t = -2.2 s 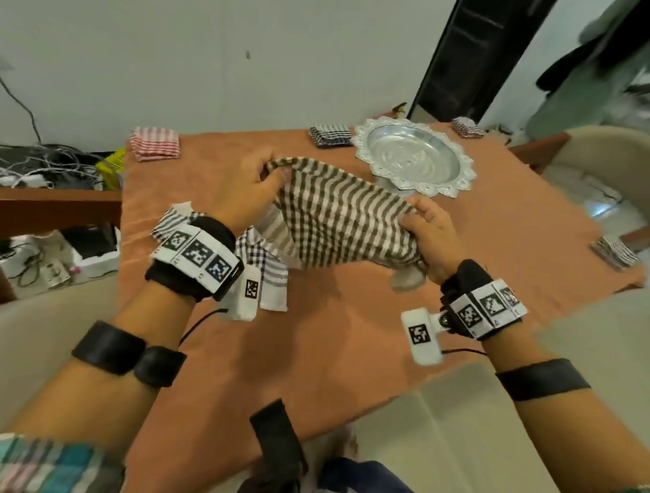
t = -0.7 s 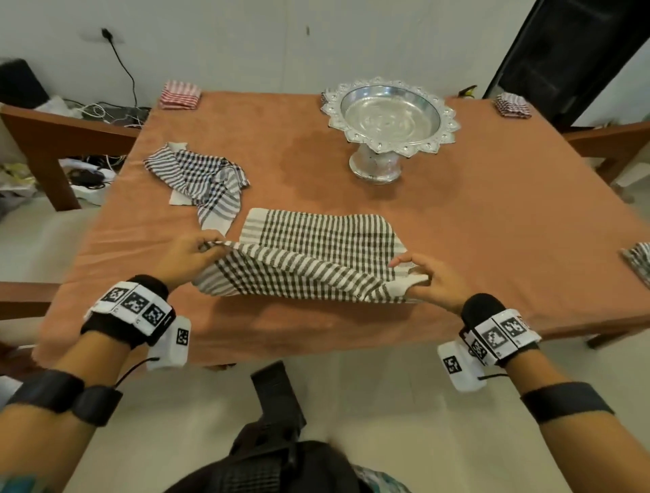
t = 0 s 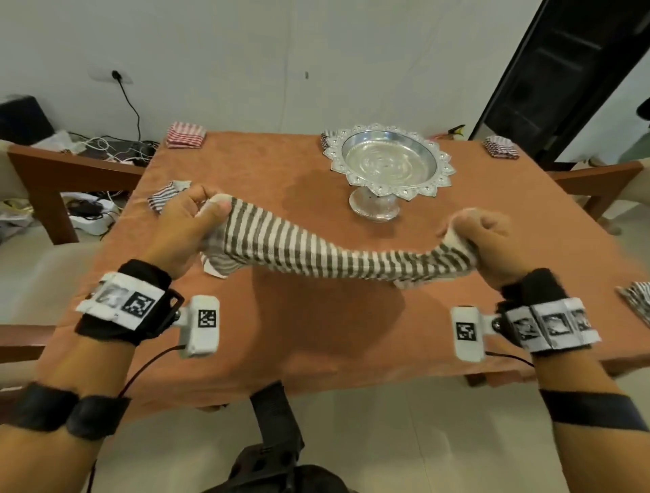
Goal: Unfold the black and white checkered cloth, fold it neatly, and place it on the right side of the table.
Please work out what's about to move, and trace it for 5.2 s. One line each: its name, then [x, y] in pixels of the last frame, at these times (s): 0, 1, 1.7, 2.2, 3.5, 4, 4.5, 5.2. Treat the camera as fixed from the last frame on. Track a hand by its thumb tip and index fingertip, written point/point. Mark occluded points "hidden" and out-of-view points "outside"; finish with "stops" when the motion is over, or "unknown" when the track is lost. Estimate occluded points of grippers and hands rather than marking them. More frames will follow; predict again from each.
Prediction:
dark brown and white checkered cloth: [330, 258] [329, 291] [333, 292] [333, 292] [331, 274] [332, 257] [337, 255] [332, 248]
left hand: [227, 196]/[228, 199] [260, 202]/[259, 205] [312, 287]/[308, 262] [278, 388]/[291, 344] [250, 277]/[255, 273] [259, 211]/[256, 214] [270, 219]/[257, 209] [294, 276]/[290, 256]
right hand: [444, 216]/[441, 235] [411, 224]/[410, 226] [364, 277]/[371, 255] [372, 357]/[384, 324] [448, 311]/[438, 306] [423, 237]/[415, 241] [411, 226]/[417, 230] [388, 281]/[401, 263]

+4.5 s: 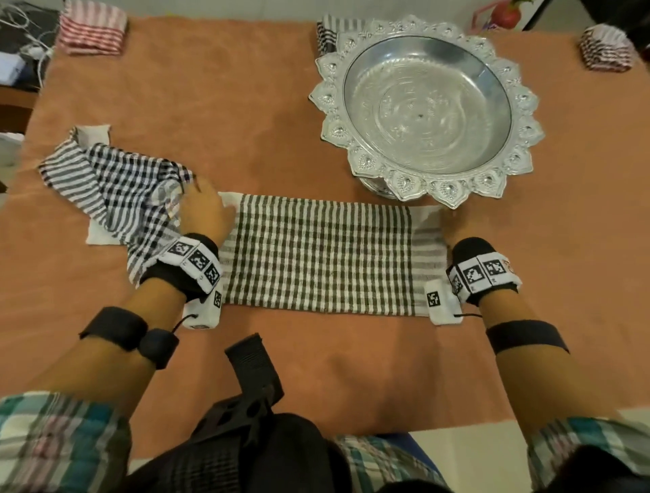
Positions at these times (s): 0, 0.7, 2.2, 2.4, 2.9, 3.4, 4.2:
dark brown and white checkered cloth: [330, 256] [322, 260] [327, 255] [323, 257] [326, 312] [326, 319] [285, 307]
left hand: [229, 204]/[209, 187] [266, 304]/[261, 266] [217, 312]/[236, 294] [208, 312]/[230, 297] [219, 356]/[235, 355] [409, 329]/[395, 326] [237, 269]/[261, 256]
right hand: [442, 209]/[450, 212] [398, 305]/[420, 273] [420, 304]/[433, 305] [429, 306]/[433, 304] [446, 376]/[447, 373] [408, 346]/[402, 345] [236, 360]/[237, 353]

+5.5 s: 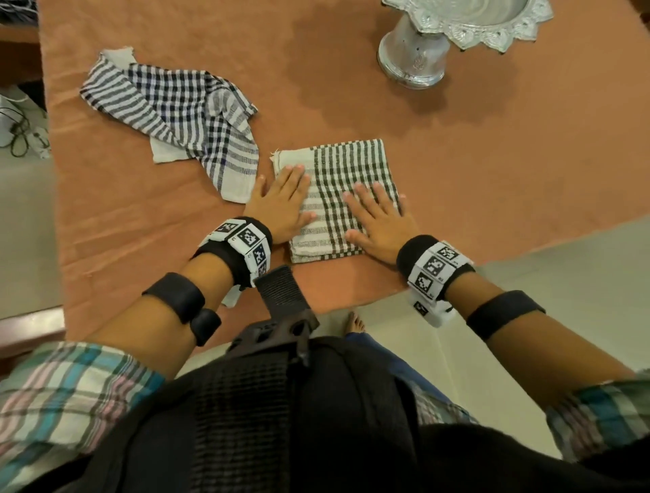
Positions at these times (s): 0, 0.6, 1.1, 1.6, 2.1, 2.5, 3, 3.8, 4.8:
dark brown and white checkered cloth: [332, 198] [332, 198] [332, 198] [333, 189] [337, 192] [343, 199] [338, 196] [351, 196] [336, 188]
left hand: [314, 210]/[306, 174] [319, 204]/[306, 170] [293, 263]/[304, 237] [307, 219]/[304, 224] [305, 253]/[302, 234] [319, 238]/[302, 240] [287, 182]/[279, 184] [341, 208]/[343, 172] [324, 217]/[333, 181]
right hand: [347, 230]/[348, 193] [357, 177]/[365, 141] [392, 245]/[370, 213] [374, 251]/[373, 220] [392, 225]/[387, 224] [396, 220]/[395, 221] [378, 163]/[376, 164] [361, 198]/[363, 158] [342, 193]/[346, 172]

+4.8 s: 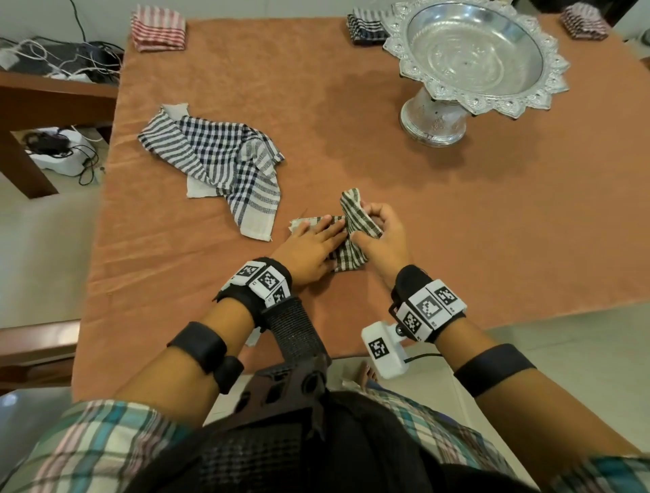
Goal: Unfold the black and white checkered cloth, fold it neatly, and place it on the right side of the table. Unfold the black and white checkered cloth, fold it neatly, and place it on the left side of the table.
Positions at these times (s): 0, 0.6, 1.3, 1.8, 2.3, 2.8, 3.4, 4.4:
dark brown and white checkered cloth: [347, 232] [327, 239] [324, 242] [324, 242] [348, 229] [509, 259] [545, 267] [541, 266]
left hand: [335, 259]/[347, 225] [269, 233]/[280, 218] [312, 241]/[315, 206] [311, 253]/[299, 210] [342, 240]/[331, 216] [496, 272]/[466, 229] [530, 281]/[533, 234] [374, 265]/[363, 241]
right hand: [353, 237]/[357, 217] [302, 240]/[305, 207] [339, 244]/[335, 208] [332, 244]/[349, 207] [362, 245]/[358, 225] [515, 268]/[523, 234] [551, 266]/[544, 230] [410, 252]/[397, 241]

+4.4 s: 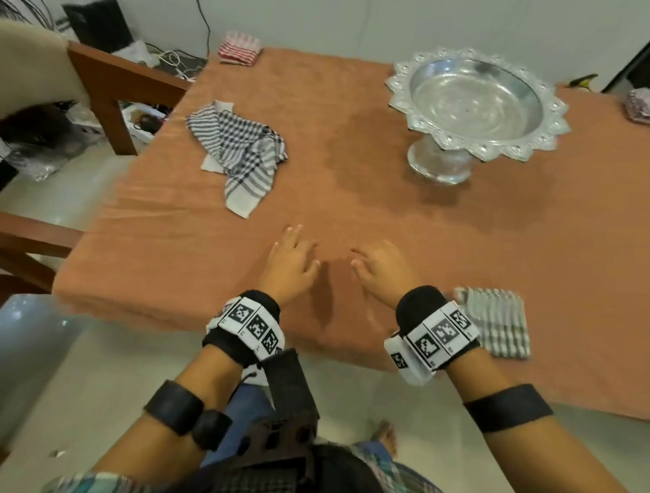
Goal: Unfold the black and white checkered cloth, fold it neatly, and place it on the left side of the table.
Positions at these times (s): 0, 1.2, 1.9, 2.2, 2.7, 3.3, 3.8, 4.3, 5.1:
black and white checkered cloth: [239, 149] [226, 142] [241, 75] [245, 66] outside [238, 92] [235, 187] stops
left hand: [314, 257]/[315, 237] [225, 157]/[236, 140] [159, 57]/[165, 57] [149, 28]/[159, 23] outside [123, 103]/[143, 105] [111, 230]/[124, 240] [194, 228]/[200, 203] [239, 154]/[246, 137]
right hand: [352, 257]/[348, 248] [254, 136]/[255, 149] outside outside outside [334, 110]/[323, 111] [334, 256]/[321, 262] [209, 235]/[219, 213] [252, 152]/[261, 134]

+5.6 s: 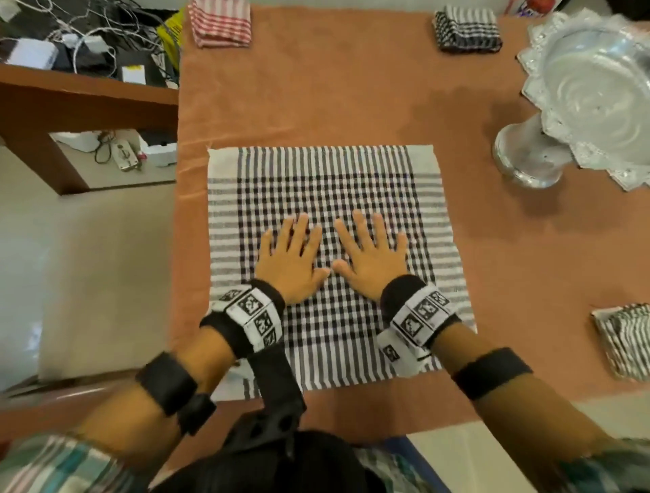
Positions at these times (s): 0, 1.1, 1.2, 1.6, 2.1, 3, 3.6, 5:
black and white checkered cloth: [332, 259] [357, 296] [359, 290] [352, 264] [328, 203] [330, 196] [330, 196] [333, 225]
left hand: [328, 261]/[317, 222] [233, 402]/[233, 399] [227, 387]/[226, 381] [216, 286]/[226, 294] [212, 155]/[217, 158] [313, 226]/[298, 192] [244, 261]/[257, 230] [408, 221]/[453, 199]
right hand: [335, 257]/[340, 220] [468, 349]/[461, 343] [481, 339]/[472, 337] [473, 278]/[473, 266] [441, 152]/[432, 155] [339, 233]/[341, 198] [440, 239]/[443, 217] [451, 258]/[458, 235]

